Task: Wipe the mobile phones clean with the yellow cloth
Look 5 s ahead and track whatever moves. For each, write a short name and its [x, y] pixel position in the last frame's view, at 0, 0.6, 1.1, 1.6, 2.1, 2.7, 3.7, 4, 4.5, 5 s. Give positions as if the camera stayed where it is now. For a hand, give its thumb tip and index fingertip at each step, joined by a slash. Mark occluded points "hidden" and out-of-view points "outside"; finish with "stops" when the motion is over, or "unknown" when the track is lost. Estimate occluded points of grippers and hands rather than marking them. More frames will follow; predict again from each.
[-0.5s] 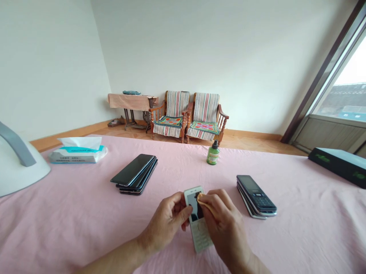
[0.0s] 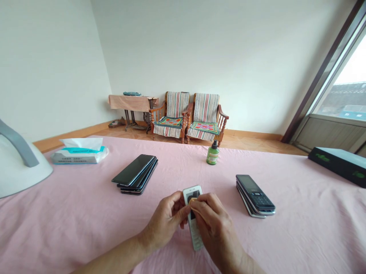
white keypad phone: [194, 220] [195, 219] [193, 219] [194, 215] [200, 213] [189, 198] [192, 213] [191, 211] [189, 214] [191, 204]
yellow cloth: [194, 201] [196, 204] [193, 204] [217, 231] [220, 226] [219, 223] [191, 196] [190, 208] [187, 195] [186, 226]
left hand: [195, 206]/[192, 210] [195, 207]/[192, 210] [195, 207]/[191, 211] [192, 201]/[191, 206] [204, 258]/[208, 217] [182, 206]/[183, 188] [196, 243]/[188, 183] [194, 240]/[190, 181] [194, 240]/[188, 179] [191, 240]/[188, 178]
right hand: [198, 207]/[187, 205] [197, 205]/[189, 204] [197, 208]/[187, 208] [198, 205]/[197, 220] [202, 201]/[207, 216] [211, 200]/[211, 206] [194, 199]/[191, 206] [193, 208]/[187, 217] [189, 197]/[184, 204] [190, 224]/[180, 231]

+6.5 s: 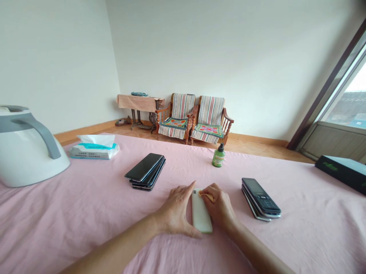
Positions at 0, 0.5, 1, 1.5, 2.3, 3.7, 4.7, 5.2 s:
white keypad phone: [201, 211] [200, 211] [199, 213] [198, 207] [207, 196] hidden [264, 195] [264, 195]
yellow cloth: [206, 196] [212, 217] [198, 200] [213, 218] [221, 212] hidden [233, 223] [223, 221]
left hand: [202, 238]/[197, 182] [201, 241]/[196, 182] [201, 239]/[197, 181] [198, 234]/[196, 184] [201, 215]/[193, 177] [191, 214]/[198, 186] [184, 196]/[189, 181] [149, 170]/[140, 156]
right hand: [205, 196]/[199, 197] [209, 214]/[204, 217] [200, 202]/[193, 207] [213, 217]/[210, 220] [214, 208]/[214, 214] unknown

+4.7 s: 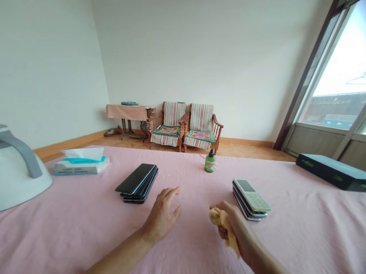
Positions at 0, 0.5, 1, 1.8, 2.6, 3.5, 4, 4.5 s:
yellow cloth: [225, 227] [216, 226] [216, 227] [216, 226] [221, 213] [211, 216] [212, 212] [211, 209]
black smartphone: [136, 179] [141, 176] [137, 177] [183, 211] [205, 225] [202, 219] stops
left hand: [178, 205]/[182, 189] [141, 181]/[132, 167] [140, 185]/[129, 172] [180, 226]/[177, 190] [200, 270]/[206, 229] [201, 254]/[204, 230] stops
right hand: [217, 204]/[215, 213] [209, 205]/[209, 215] [208, 207]/[208, 216] [211, 206]/[209, 211] [219, 195]/[220, 201] [212, 212]/[210, 221] [213, 213]/[207, 218] [213, 211]/[207, 215]

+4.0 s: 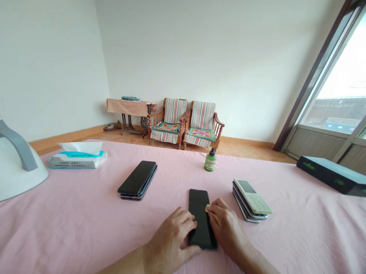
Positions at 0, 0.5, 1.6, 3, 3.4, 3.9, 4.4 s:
yellow cloth: [210, 212] [210, 209] [202, 193] stops
right hand: [212, 212]/[206, 217] [212, 210]/[205, 214] [203, 192]/[196, 196] stops

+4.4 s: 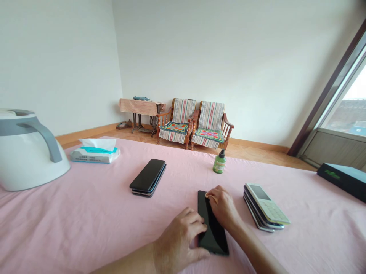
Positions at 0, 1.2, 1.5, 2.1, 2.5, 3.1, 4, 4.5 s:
yellow cloth: [210, 196] [211, 195] [213, 196] [210, 196] [214, 195] [205, 196] stops
left hand: [213, 264]/[212, 233] [216, 268]/[213, 242] stops
right hand: [213, 195]/[206, 197] [215, 194]/[208, 197] [215, 195]/[209, 198] [213, 195]/[207, 198] [214, 195]/[208, 197] [208, 194]/[201, 197] [205, 193]/[197, 196] [205, 196]/[197, 199]

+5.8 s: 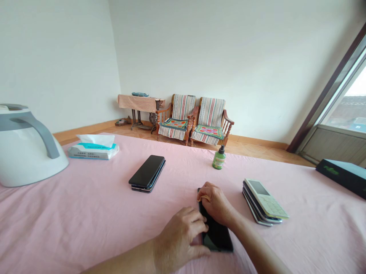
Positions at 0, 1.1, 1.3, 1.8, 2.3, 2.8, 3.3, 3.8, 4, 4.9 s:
yellow cloth: [202, 198] [206, 193] [206, 200] [205, 198] [206, 202] [205, 200] [200, 193] [207, 194] [213, 196] [200, 199]
right hand: [206, 198]/[197, 202] [208, 192]/[202, 194] [209, 202]/[203, 207] [207, 199]/[200, 205] [208, 202]/[200, 208] [205, 198]/[199, 206] [205, 196]/[197, 201] [211, 198]/[204, 202] [216, 197]/[209, 200] [206, 205]/[197, 209]

